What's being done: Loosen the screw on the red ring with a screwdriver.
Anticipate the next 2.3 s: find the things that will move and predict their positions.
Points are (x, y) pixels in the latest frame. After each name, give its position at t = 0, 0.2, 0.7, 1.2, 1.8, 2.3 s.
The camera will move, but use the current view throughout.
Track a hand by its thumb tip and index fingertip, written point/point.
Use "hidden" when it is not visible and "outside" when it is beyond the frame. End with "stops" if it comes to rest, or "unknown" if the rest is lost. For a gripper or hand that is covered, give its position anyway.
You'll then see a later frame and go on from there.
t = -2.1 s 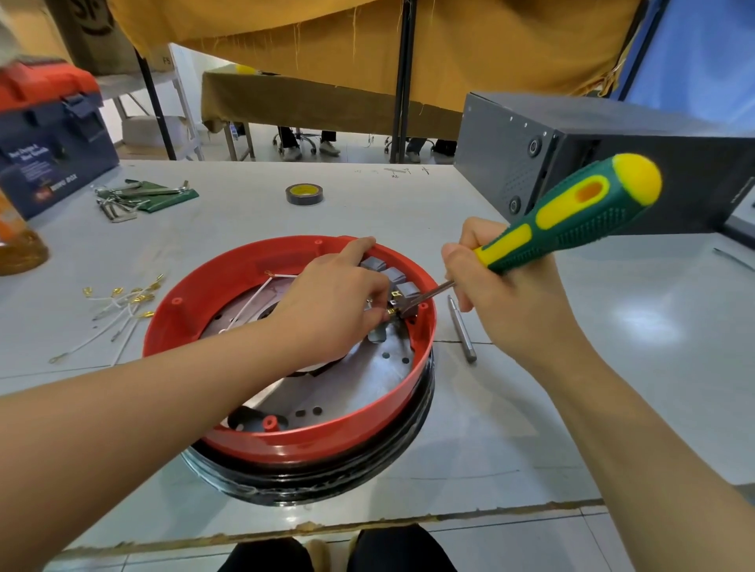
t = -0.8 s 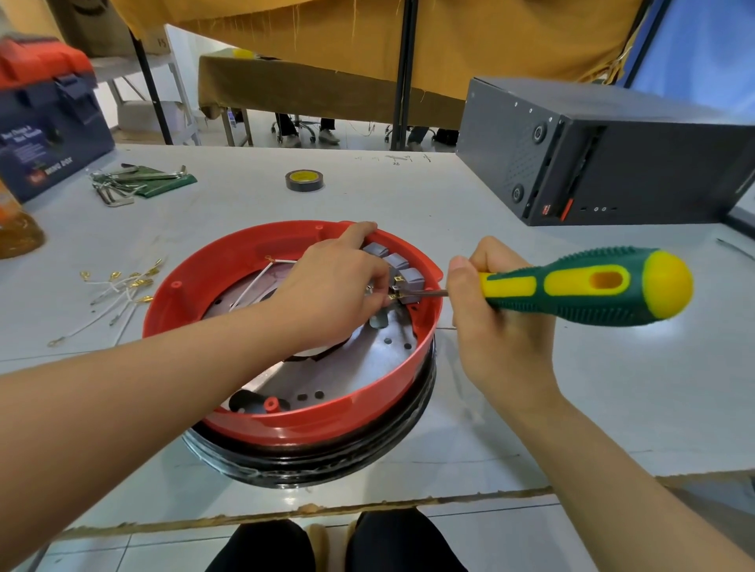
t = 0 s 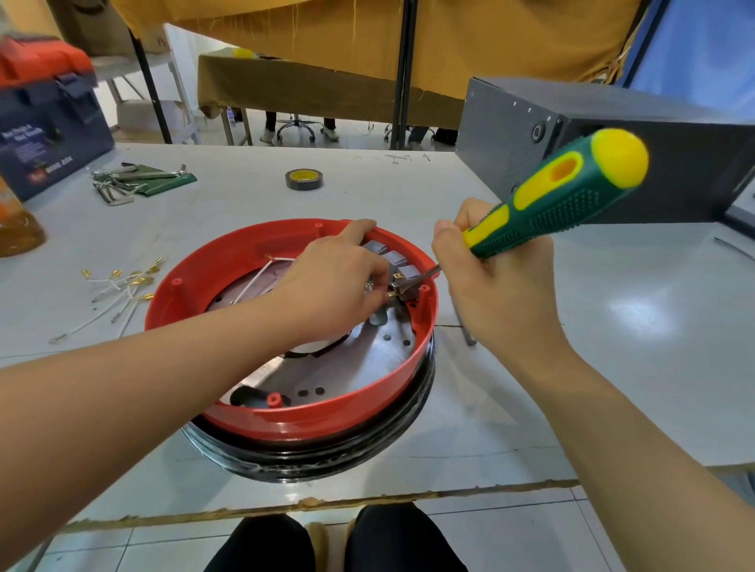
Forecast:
green and yellow screwdriver: (516, 217) (509, 206) (530, 223) (495, 222) (556, 229) (564, 210)
red ring housing with metal plate and wires: (291, 327) (292, 327) (289, 327) (288, 326) (297, 331) (300, 341)
left hand: (385, 280)/(381, 290) (381, 281)/(381, 287) (381, 279)/(381, 286) (376, 287)/(378, 292) (367, 292)/(380, 274) (395, 309)/(415, 229)
right hand: (446, 217)/(474, 261) (439, 215)/(481, 248) (455, 220)/(474, 266) (424, 231)/(451, 268) (461, 225)/(477, 265) (459, 222)/(473, 256)

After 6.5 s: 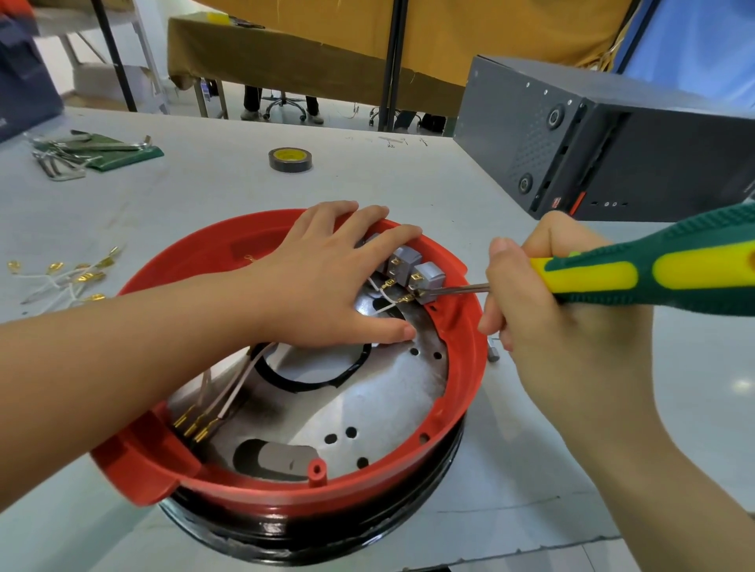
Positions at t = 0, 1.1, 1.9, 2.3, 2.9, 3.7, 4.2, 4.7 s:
green and yellow screwdriver: (631, 275) (665, 209) (652, 234) (635, 223) (643, 212) (610, 205) (650, 211) (656, 209)
right hand: (500, 226)/(503, 262) (552, 174)/(531, 267) (494, 250)/(527, 263) (472, 225)/(503, 263) (506, 227)/(536, 260) (483, 228)/(516, 254) (509, 228)/(543, 259) (519, 223)/(554, 256)

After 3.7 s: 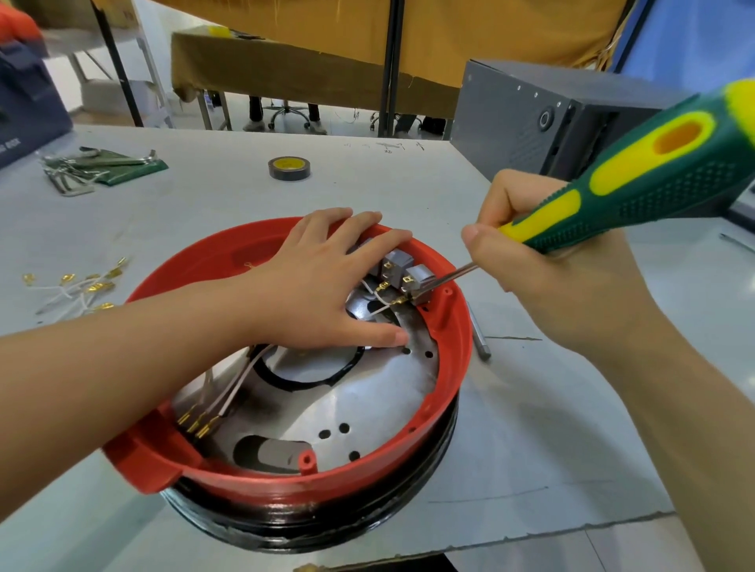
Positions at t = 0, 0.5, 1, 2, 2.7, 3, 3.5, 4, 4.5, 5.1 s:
green and yellow screwdriver: (580, 206) (619, 211) (624, 209) (664, 209) (547, 174) (519, 182) (536, 178) (546, 175) (552, 176) (540, 194)
red ring housing with metal plate and wires: (294, 354) (292, 354) (290, 354) (292, 353) (282, 351) stops
left hand: (408, 334)/(412, 225) (404, 334)/(413, 226) (405, 334)/(413, 225) (388, 317)/(382, 291) (368, 310)/(372, 290) (368, 313)/(372, 298) (378, 313)/(371, 299) (372, 309)/(372, 297) (376, 309)/(375, 298) (378, 312)/(373, 299)
right hand: (464, 231)/(497, 255) (490, 230)/(523, 259) (500, 225)/(531, 255) (522, 206)/(546, 244) (446, 203)/(480, 227) (425, 214)/(462, 232) (436, 211)/(473, 229) (442, 214)/(474, 237) (447, 204)/(482, 228) (433, 215)/(468, 240)

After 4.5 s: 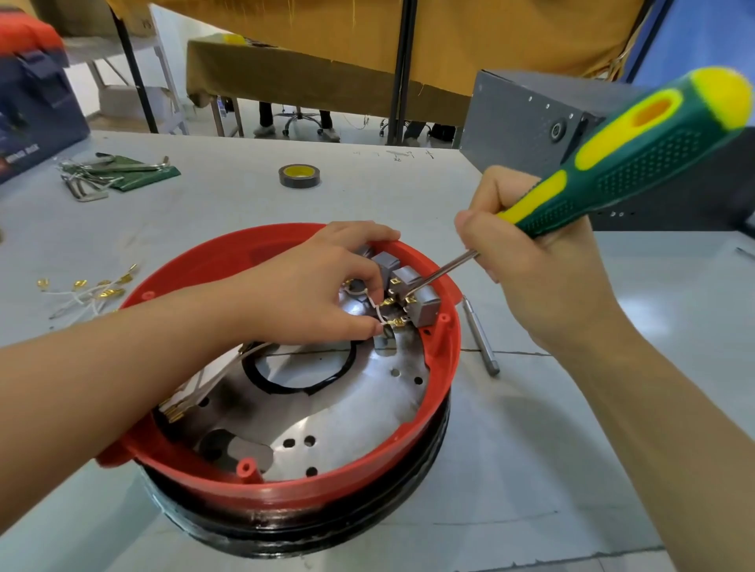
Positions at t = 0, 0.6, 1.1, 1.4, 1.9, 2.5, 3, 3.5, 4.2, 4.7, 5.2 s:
green and yellow screwdriver: (566, 195) (554, 212) (570, 196) (573, 196) (555, 211) (596, 183) (552, 177) (549, 194) (563, 191) (525, 256) (576, 279)
red ring housing with metal plate and wires: (285, 360) (286, 360) (285, 359) (283, 357) (286, 360) (286, 360) (299, 363) (304, 358) stops
left hand: (383, 322)/(382, 310) (386, 325)/(381, 311) (387, 321)/(380, 310) (386, 319)/(381, 311) (379, 322)/(378, 314) (371, 290)/(374, 219) (382, 311)/(378, 276) (390, 309)/(395, 301) (383, 301)/(389, 306) (383, 299)/(384, 304) (387, 295)/(386, 304)
right hand: (458, 220)/(494, 244) (444, 231)/(479, 257) (465, 219)/(499, 244) (469, 218)/(505, 245) (455, 231)/(486, 260) (470, 195)/(501, 224) (449, 208)/(492, 232) (446, 226)/(482, 248) (460, 226)/(498, 246) (405, 272)/(442, 261) (444, 251)/(485, 278)

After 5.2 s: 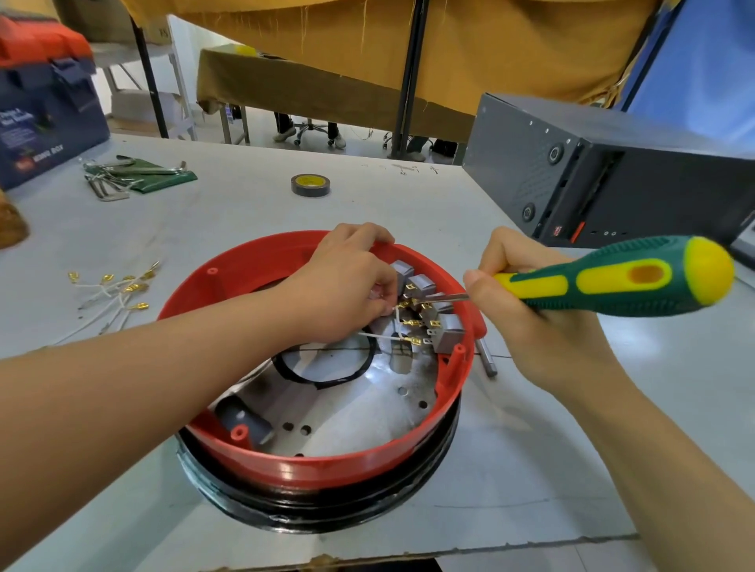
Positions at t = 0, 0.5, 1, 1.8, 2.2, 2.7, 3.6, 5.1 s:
green and yellow screwdriver: (569, 287) (572, 279) (564, 213) (622, 218) (543, 214) (509, 215) (539, 219) (551, 217)
left hand: (395, 299)/(395, 306) (393, 301)/(394, 307) (393, 299)/(392, 305) (383, 293)/(393, 297) (376, 289)/(385, 228) (380, 287)/(389, 283) (385, 288)/(389, 288) (375, 283)/(389, 285)
right hand: (453, 259)/(490, 283) (470, 269)/(504, 301) (470, 234)/(503, 256) (506, 220)/(537, 253) (454, 225)/(484, 249) (437, 232)/(464, 250) (451, 236)/(480, 257) (457, 236)/(488, 260)

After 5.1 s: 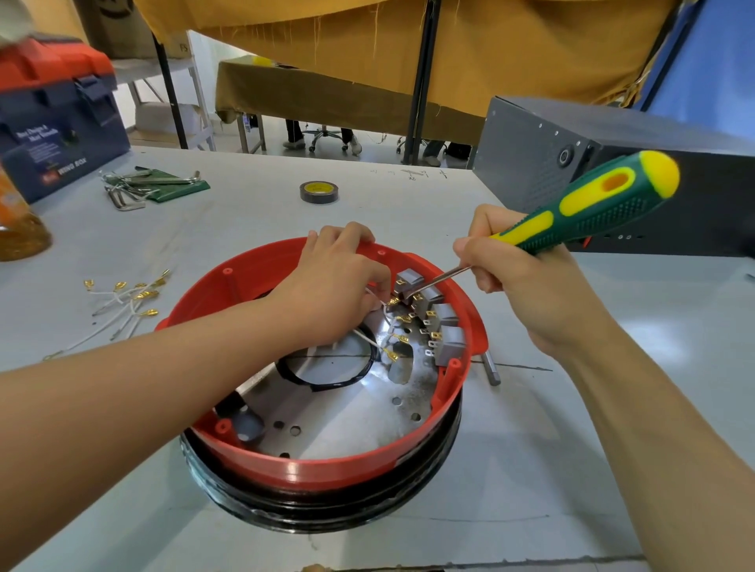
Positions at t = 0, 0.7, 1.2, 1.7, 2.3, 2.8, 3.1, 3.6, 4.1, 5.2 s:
green and yellow screwdriver: (549, 224) (557, 226) (540, 229) (611, 239) (553, 268) (530, 248) (508, 249) (499, 245) (505, 242) (495, 235)
red ring housing with metal plate and wires: (321, 357) (318, 357) (319, 358) (327, 356) (329, 348) (352, 362) (357, 382) (367, 381) (330, 402) (327, 407)
left hand: (377, 290)/(391, 292) (378, 290)/(386, 293) (371, 292)/(378, 298) (380, 292)/(386, 278) (222, 267)/(255, 241) (268, 253)/(313, 244) (290, 252)/(302, 235) (275, 279)/(294, 267) (323, 273)/(352, 268) (327, 272)/(347, 269)
right hand: (454, 243)/(485, 268) (461, 241)/(481, 268) (454, 241)/(483, 267) (496, 232)/(512, 258) (446, 245)/(462, 276) (418, 241)/(437, 271) (395, 254)/(420, 269) (389, 252)/(411, 269) (406, 249)/(426, 265) (394, 256)/(418, 272)

